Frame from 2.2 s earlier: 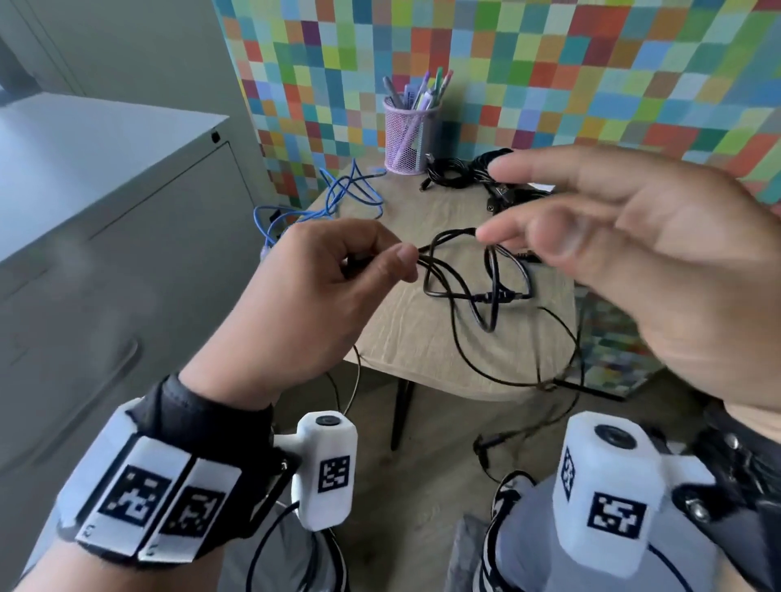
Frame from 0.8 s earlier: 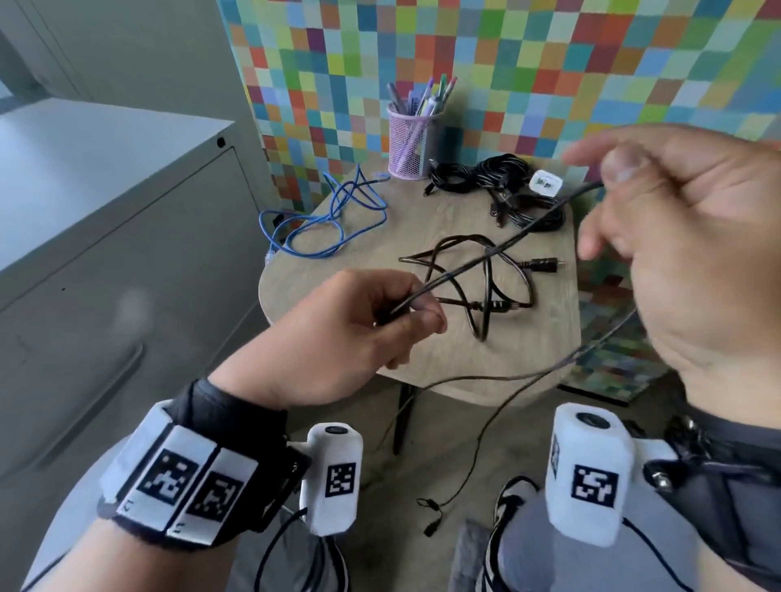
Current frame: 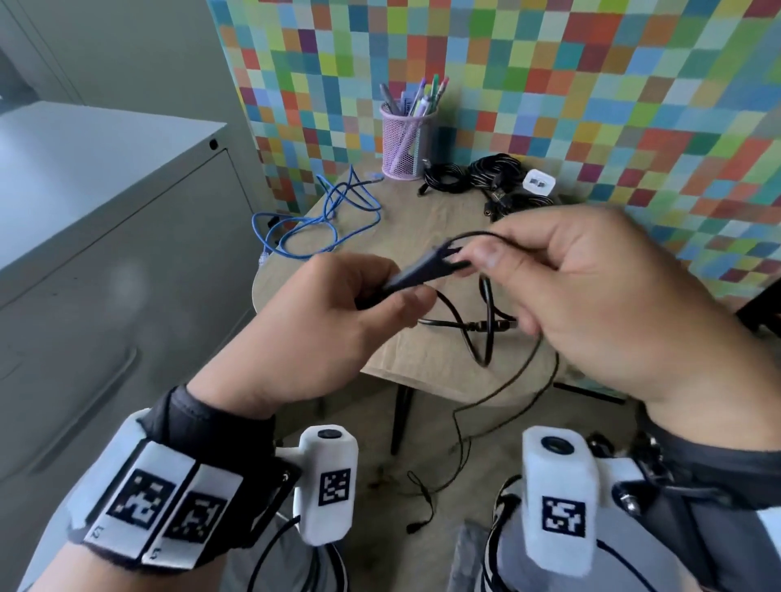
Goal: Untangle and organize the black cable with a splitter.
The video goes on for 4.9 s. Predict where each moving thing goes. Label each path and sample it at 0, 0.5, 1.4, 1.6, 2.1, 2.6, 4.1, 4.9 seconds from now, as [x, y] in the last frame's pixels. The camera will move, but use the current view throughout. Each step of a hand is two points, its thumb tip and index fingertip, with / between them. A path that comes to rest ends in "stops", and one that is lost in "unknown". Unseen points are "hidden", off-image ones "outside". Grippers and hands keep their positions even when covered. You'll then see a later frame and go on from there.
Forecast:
black cable with splitter: [427, 267] [431, 268] [465, 251] [452, 239] [383, 349] [452, 308] [429, 304] [368, 345]
left hand: [437, 295]/[402, 328] [400, 280]/[369, 322] [452, 316]/[468, 348] [416, 326]/[477, 326] [362, 287]/[386, 183] [436, 296]/[468, 351] [424, 276]/[442, 338] [348, 210]/[406, 234]
right hand: [480, 242]/[455, 270] [502, 273]/[504, 327] [510, 217]/[494, 246] [493, 222]/[482, 252] [385, 335]/[397, 374] [461, 300]/[460, 317] [444, 295]/[441, 316] [370, 351]/[367, 375]

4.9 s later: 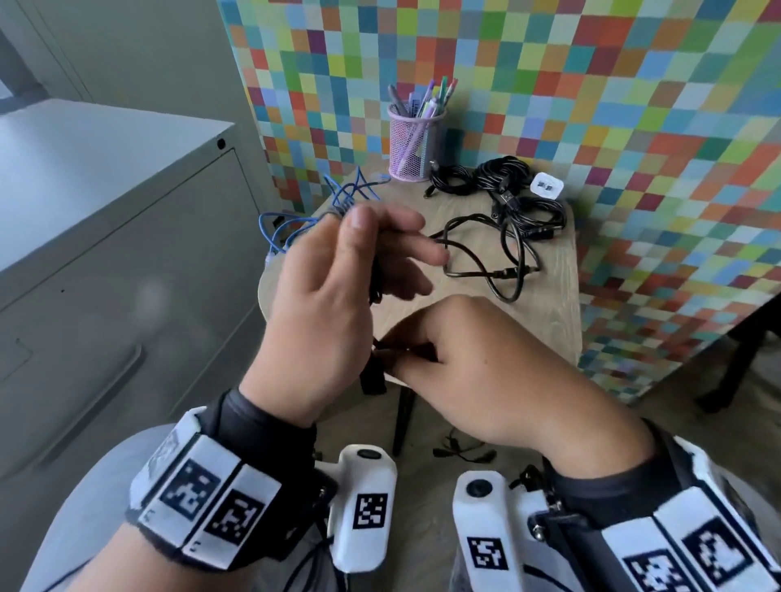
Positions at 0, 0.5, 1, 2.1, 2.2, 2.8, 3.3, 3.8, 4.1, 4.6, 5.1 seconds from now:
black cable with splitter: [375, 348] [430, 320] [442, 268] [465, 298] [462, 284] [389, 305] [450, 330] [448, 343] [436, 356] [448, 332] [449, 361]
left hand: [358, 211]/[415, 236] [430, 280]/[431, 360] [428, 265]/[446, 344] [457, 300]/[437, 395] [458, 296]/[437, 385] [369, 214]/[438, 244] [441, 268]/[426, 325] [425, 253]/[437, 417] [427, 269]/[407, 418] [429, 274]/[432, 313] [440, 291]/[441, 354]
right hand: [377, 353]/[373, 378] [431, 310]/[436, 329] [452, 270]/[439, 270] [478, 279]/[468, 280] [482, 267]/[466, 267] [389, 334]/[400, 378] [427, 354]/[410, 353] [431, 364]/[448, 296] [411, 380]/[407, 356] [439, 280]/[503, 330] [493, 318]/[475, 277]

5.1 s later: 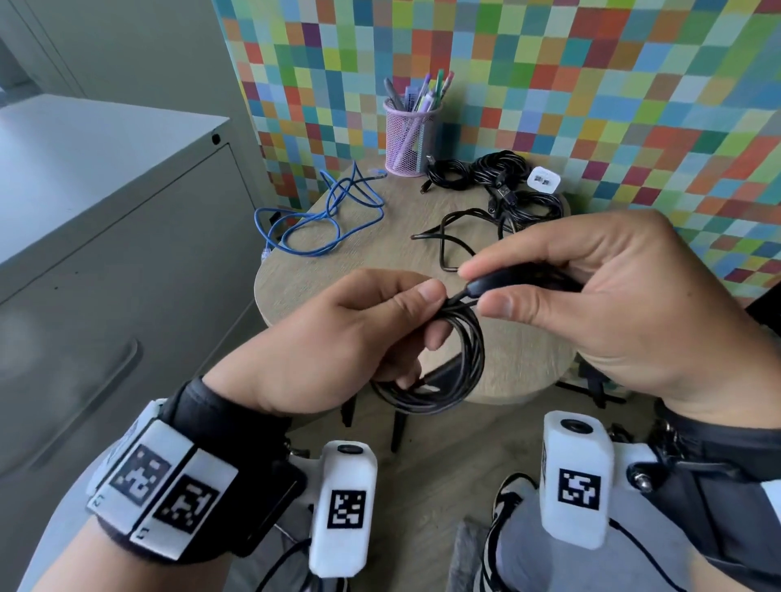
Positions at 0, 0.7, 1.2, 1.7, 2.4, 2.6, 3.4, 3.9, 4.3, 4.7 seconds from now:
black cable with splitter: [445, 354] [443, 289] [425, 271] [429, 272] [442, 282] [442, 276] [415, 249] stops
left hand: [436, 285]/[437, 348] [383, 217]/[406, 274] [385, 208]/[414, 273] [394, 235]/[407, 267] [408, 243]/[423, 275] [410, 241]/[425, 278] [381, 229]/[382, 261] [369, 228]/[384, 265] [374, 223]/[393, 261] [373, 218]/[390, 255]
right hand: [489, 310]/[470, 270] [433, 261]/[426, 253] [427, 256]/[413, 272] [438, 260]/[432, 240] [439, 286]/[454, 256] [430, 288]/[482, 268] [449, 262]/[441, 286] [464, 242]/[454, 266] [474, 257]/[460, 252] [448, 250]/[423, 243]

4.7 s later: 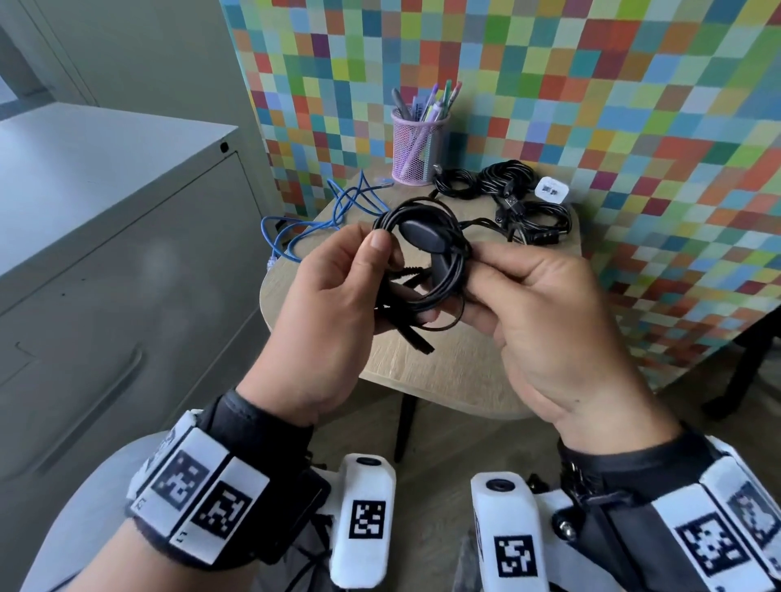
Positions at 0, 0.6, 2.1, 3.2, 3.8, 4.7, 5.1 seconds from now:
black cable with splitter: [422, 259] [437, 262] [442, 258] [439, 287] [443, 285] [448, 275] [441, 279]
left hand: [381, 229]/[397, 266] [401, 249]/[405, 251] [399, 253]/[421, 250] [405, 264]/[435, 269] [397, 261]/[425, 267] [404, 257]/[418, 239] [403, 260]/[415, 237]
right hand: [457, 262]/[431, 255] [451, 277]/[459, 239] [465, 270]/[465, 222] [459, 307]/[438, 278] [469, 311]/[429, 281] [460, 281]/[444, 252] [454, 287]/[443, 248]

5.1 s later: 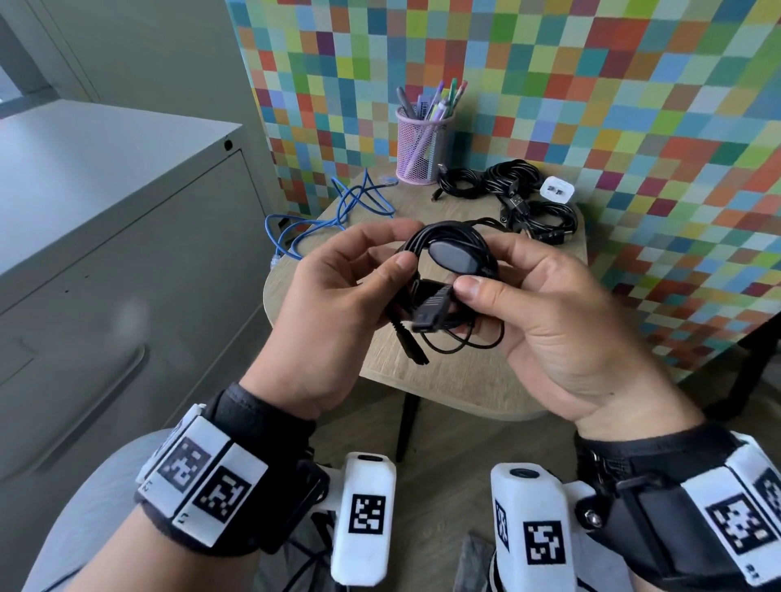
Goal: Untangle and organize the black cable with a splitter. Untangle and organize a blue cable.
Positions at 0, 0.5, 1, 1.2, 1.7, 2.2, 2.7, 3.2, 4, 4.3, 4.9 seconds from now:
black cable with splitter: [447, 278] [460, 270] [455, 270] [461, 260] [461, 260] [450, 274] [440, 279] [439, 151] [441, 205] stops
blue network cable: [333, 219] [333, 219] [333, 219] [333, 219] [333, 219] [333, 219] [333, 219] [333, 219] [333, 219] [333, 219] [292, 195]
left hand: [408, 259]/[421, 236] [425, 278]/[413, 255] [415, 261]/[406, 269] [430, 276]/[419, 274] [430, 279]/[421, 252] [406, 266]/[414, 265] [390, 249]/[404, 264] [396, 290]/[398, 302] [396, 284]/[397, 282] [395, 284]/[397, 288] [285, 225]/[273, 196]
right hand: [460, 286]/[449, 247] [453, 280]/[460, 249] [467, 269]/[458, 253] [473, 254]/[469, 247] [469, 259]/[469, 235] [456, 275]/[452, 257] [462, 263]/[461, 243] [456, 134]/[455, 128] [458, 188]/[471, 193] [391, 166]/[387, 151] [332, 194]/[330, 194]

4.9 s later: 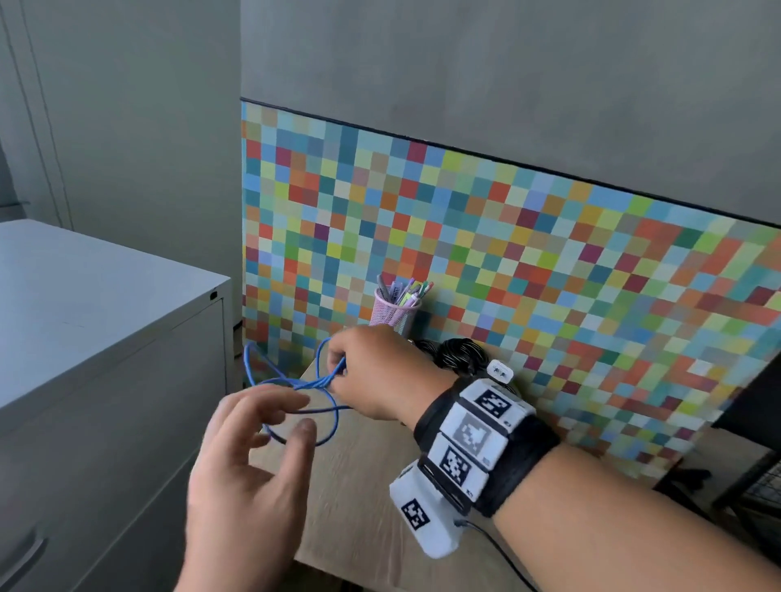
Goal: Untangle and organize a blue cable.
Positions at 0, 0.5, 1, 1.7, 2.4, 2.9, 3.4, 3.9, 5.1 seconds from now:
blue network cable: [305, 383] [359, 433] [442, 464] [415, 526] [438, 527] [446, 481] [436, 491] [477, 486] [427, 507]
left hand: [312, 427]/[317, 410] [348, 443]/[313, 374] [372, 443]/[405, 428] [360, 438]/[374, 418] [426, 479]/[419, 468] [404, 479]/[418, 452] [396, 459]/[421, 448] [328, 450]/[363, 442] [375, 445]/[398, 430]
right hand: [336, 379]/[337, 382] [404, 456]/[390, 434] [504, 483]/[484, 477] [472, 531]/[453, 495] [458, 483]/[432, 518] [487, 476]/[498, 473] [448, 482]/[454, 490] [497, 448]/[496, 459] [457, 480]/[446, 442]

